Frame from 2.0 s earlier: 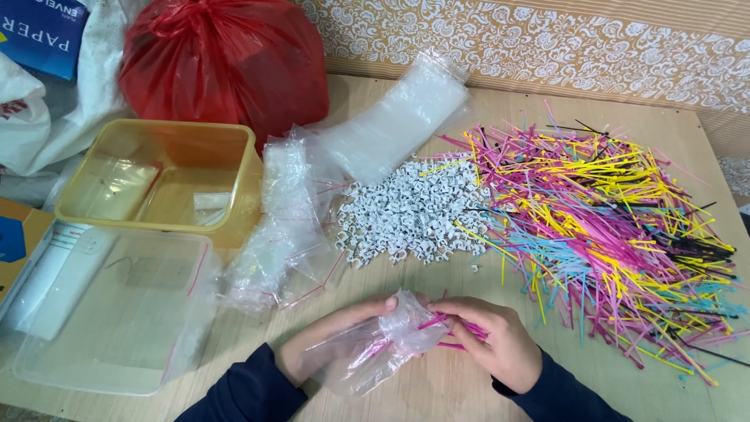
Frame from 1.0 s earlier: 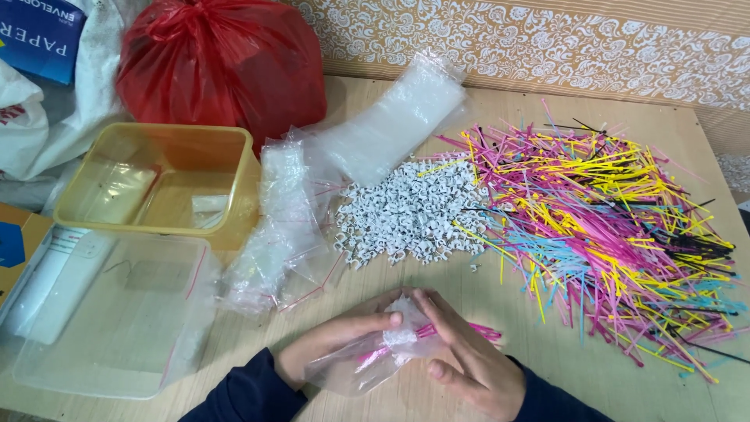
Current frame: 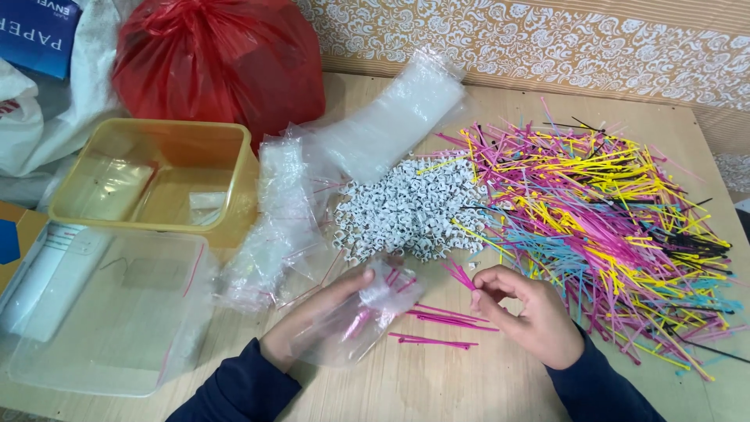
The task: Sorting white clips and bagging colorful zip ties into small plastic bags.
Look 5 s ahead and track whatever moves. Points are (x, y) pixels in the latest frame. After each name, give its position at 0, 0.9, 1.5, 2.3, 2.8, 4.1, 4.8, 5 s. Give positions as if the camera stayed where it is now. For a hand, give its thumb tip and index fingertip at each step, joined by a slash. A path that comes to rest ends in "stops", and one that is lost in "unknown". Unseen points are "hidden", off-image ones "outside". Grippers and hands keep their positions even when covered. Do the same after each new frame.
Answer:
clear plastic bag: (357, 314) (369, 350) (354, 311) (356, 312) (368, 351) (374, 352) (357, 309) (357, 311)
bunch of pink zip ties: (368, 309) (374, 357) (358, 317) (356, 323) (359, 363) (379, 364) (367, 318) (367, 322)
bunch of pink zip ties: (462, 277) (401, 337) hidden hidden hidden hidden hidden hidden
bunch of pink zip ties: (451, 316) (451, 316) (434, 318) (452, 289) (441, 338) (410, 334) hidden hidden
bunch of pink zip ties: (434, 341) (434, 341) (434, 341) (434, 341) hidden hidden (411, 355) (435, 317)
left hand: (372, 273)/(403, 262) (401, 308)/(428, 295) (360, 246)/(392, 254) (368, 260)/(396, 269) (412, 335)/(427, 313) (395, 313)/(423, 311) (358, 250)/(379, 247) (362, 254)/(387, 253)
right hand: (475, 298)/(476, 293) (431, 364)/(417, 306) (451, 320)/(458, 330) (476, 302)/(476, 302) (448, 338)/(447, 335) (443, 358)/(418, 309) (437, 349)/(434, 354) (455, 323)/(454, 321)

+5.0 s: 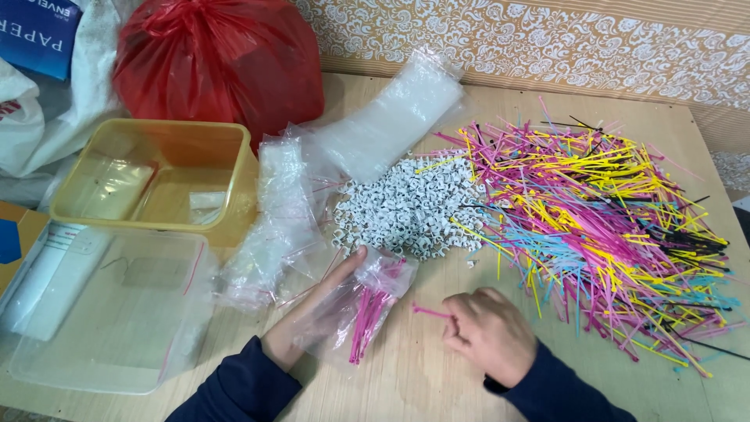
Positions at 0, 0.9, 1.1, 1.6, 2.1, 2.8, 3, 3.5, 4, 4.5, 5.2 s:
clear plastic bag: (359, 307) (375, 338) (368, 349) (405, 299) (405, 289) (410, 294) (411, 296) (415, 300) (416, 309) (416, 308) (431, 297)
bunch of pink zip ties: (368, 319) (378, 353) (369, 361) (414, 305) (397, 291) (407, 292) (408, 292) (413, 299) (405, 311) (413, 306) (410, 287)
left hand: (363, 250)/(388, 250) (397, 293)/(428, 294) (406, 304)/(426, 301) (341, 247)/(415, 264) (388, 277)/(394, 271) (397, 297)/(392, 286) (395, 295)/(390, 288) (402, 303)/(397, 290) (414, 331)/(421, 299) (409, 321)/(419, 295) (402, 304)/(413, 278)
right hand: (455, 320)/(454, 317) (463, 326)/(436, 280) (404, 366)/(406, 307) (465, 298)/(471, 275) (486, 311)/(463, 313) (436, 328)/(444, 279) (437, 322)/(442, 285) (446, 317)/(441, 294) (449, 314)/(440, 300) (458, 298)/(460, 259) (497, 286)/(494, 276)

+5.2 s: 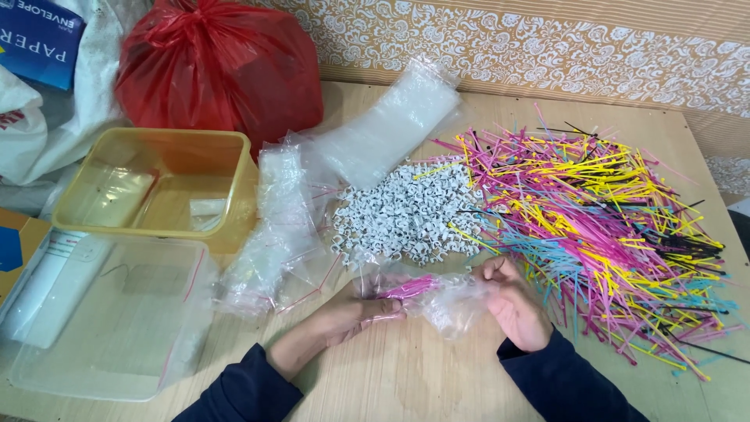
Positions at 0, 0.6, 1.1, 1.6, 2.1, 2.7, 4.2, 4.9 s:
clear plastic bag: (428, 299) (431, 313) (434, 319) (436, 323) (439, 323) (440, 324) (428, 332) (418, 340)
bunch of pink zip ties: (407, 290) (416, 304) (422, 319) (420, 316) (422, 312) (421, 314) (382, 332) (383, 330)
left hand: (399, 306)/(410, 281) (407, 321)/(421, 291) (419, 349)/(431, 321) (421, 346)/(429, 322) (419, 331)/(425, 321) (422, 328)/(424, 329) (380, 346)/(368, 349) (385, 367)/(397, 328)
right hand: (492, 287)/(489, 277) (459, 313)/(464, 304) (446, 325)/(460, 302) (447, 326)/(454, 305) (452, 331)/(454, 296) (447, 323)/(465, 321) (491, 339)/(480, 343) (487, 357)/(465, 314)

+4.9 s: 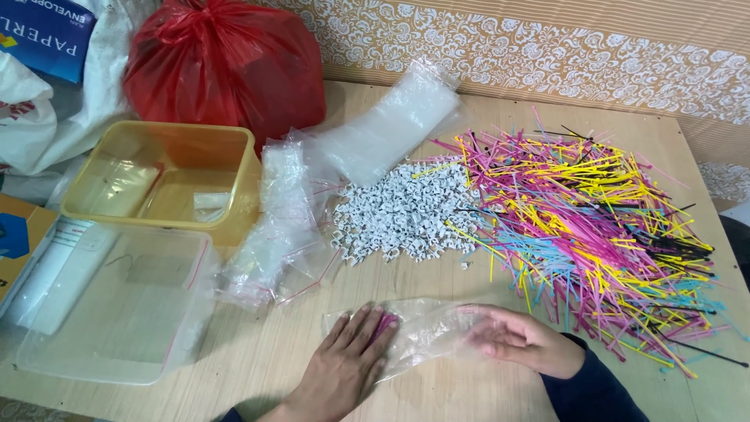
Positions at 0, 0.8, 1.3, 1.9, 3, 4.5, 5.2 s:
clear plastic bag: (416, 334) (418, 333) (408, 332) (408, 331) (415, 292) (420, 341) (422, 339)
bunch of pink zip ties: (382, 324) (380, 324) (382, 324) (386, 324) (409, 326) (420, 388) (420, 383)
left hand: (384, 359)/(396, 322) (386, 366)/(394, 314) (397, 357)/(387, 302) (408, 361)/(387, 297) (375, 277)/(379, 281) (374, 279)/(386, 280) (394, 294)/(393, 278)
right hand: (483, 351)/(461, 311) (485, 324)/(468, 288) (444, 331)/(443, 294) (441, 335)/(430, 292) (440, 320)/(419, 298) (461, 295)/(459, 293) (451, 291)/(451, 263)

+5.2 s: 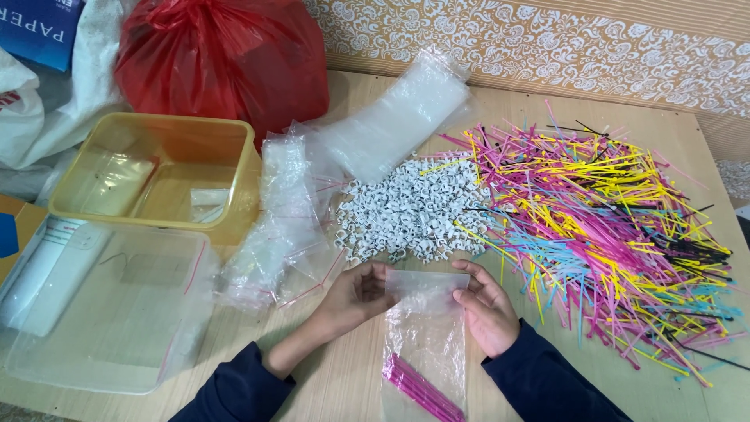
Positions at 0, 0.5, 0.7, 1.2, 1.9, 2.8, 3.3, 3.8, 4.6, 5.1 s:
clear plastic bag: (424, 343) (428, 351) (428, 351) (422, 346) (416, 348) (414, 342) (416, 335) (419, 333) (423, 328) (427, 324)
bunch of pink zip ties: (422, 389) (431, 386) (431, 384) (421, 379) (413, 369) (413, 352) (413, 347) (418, 342) (427, 335) (431, 330)
left hand: (396, 298)/(395, 280) (384, 296)/(392, 302) (379, 295)/(392, 305) (389, 305)/(399, 292) (383, 300)/(392, 297) (392, 301)/(389, 298) (395, 311)/(401, 287) (399, 301)/(408, 290) (400, 328)/(403, 293) (402, 306)/(414, 299)
right hand: (455, 294)/(456, 264) (458, 296)/(460, 300) (464, 301)/(455, 303) (447, 309)/(445, 270) (450, 310)/(444, 303) (444, 312)/(432, 302) (440, 319)/(434, 305) (446, 313)/(441, 301) (441, 320)/(438, 295) (439, 322)/(421, 304)

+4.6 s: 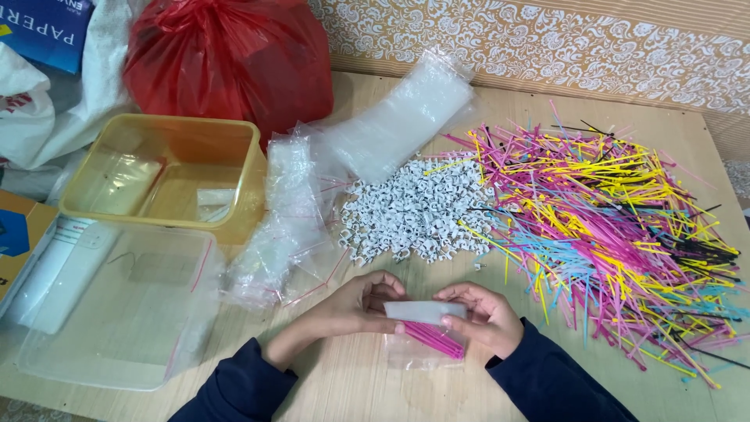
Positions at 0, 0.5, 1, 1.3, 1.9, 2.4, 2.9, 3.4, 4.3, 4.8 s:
clear plastic bag: (425, 332) (430, 328) (421, 324) (420, 317) (422, 331) (425, 371) (433, 330) (370, 356) (146, 159) (152, 163)
bunch of pink zip ties: (430, 339) (434, 334) (413, 306) (401, 302) (421, 324) (429, 369) (432, 332) (369, 358) (144, 157) (145, 156)
left hand: (402, 331)/(405, 296) (405, 309)/(417, 302) (397, 294)/(434, 293) (397, 305)/(419, 307) (406, 336)/(415, 311) (421, 373)/(416, 376) (409, 323)/(390, 348) (324, 352)/(329, 362) (91, 158)/(92, 160) (158, 190)/(155, 190)
right hand: (444, 323)/(441, 298) (442, 326)/(424, 307) (431, 346)/(405, 315) (400, 376)/(393, 313) (434, 356)/(425, 291) (433, 336)/(432, 325) (460, 305)/(459, 294) (404, 318)/(393, 306) (167, 134)/(163, 126) (144, 162)/(146, 157)

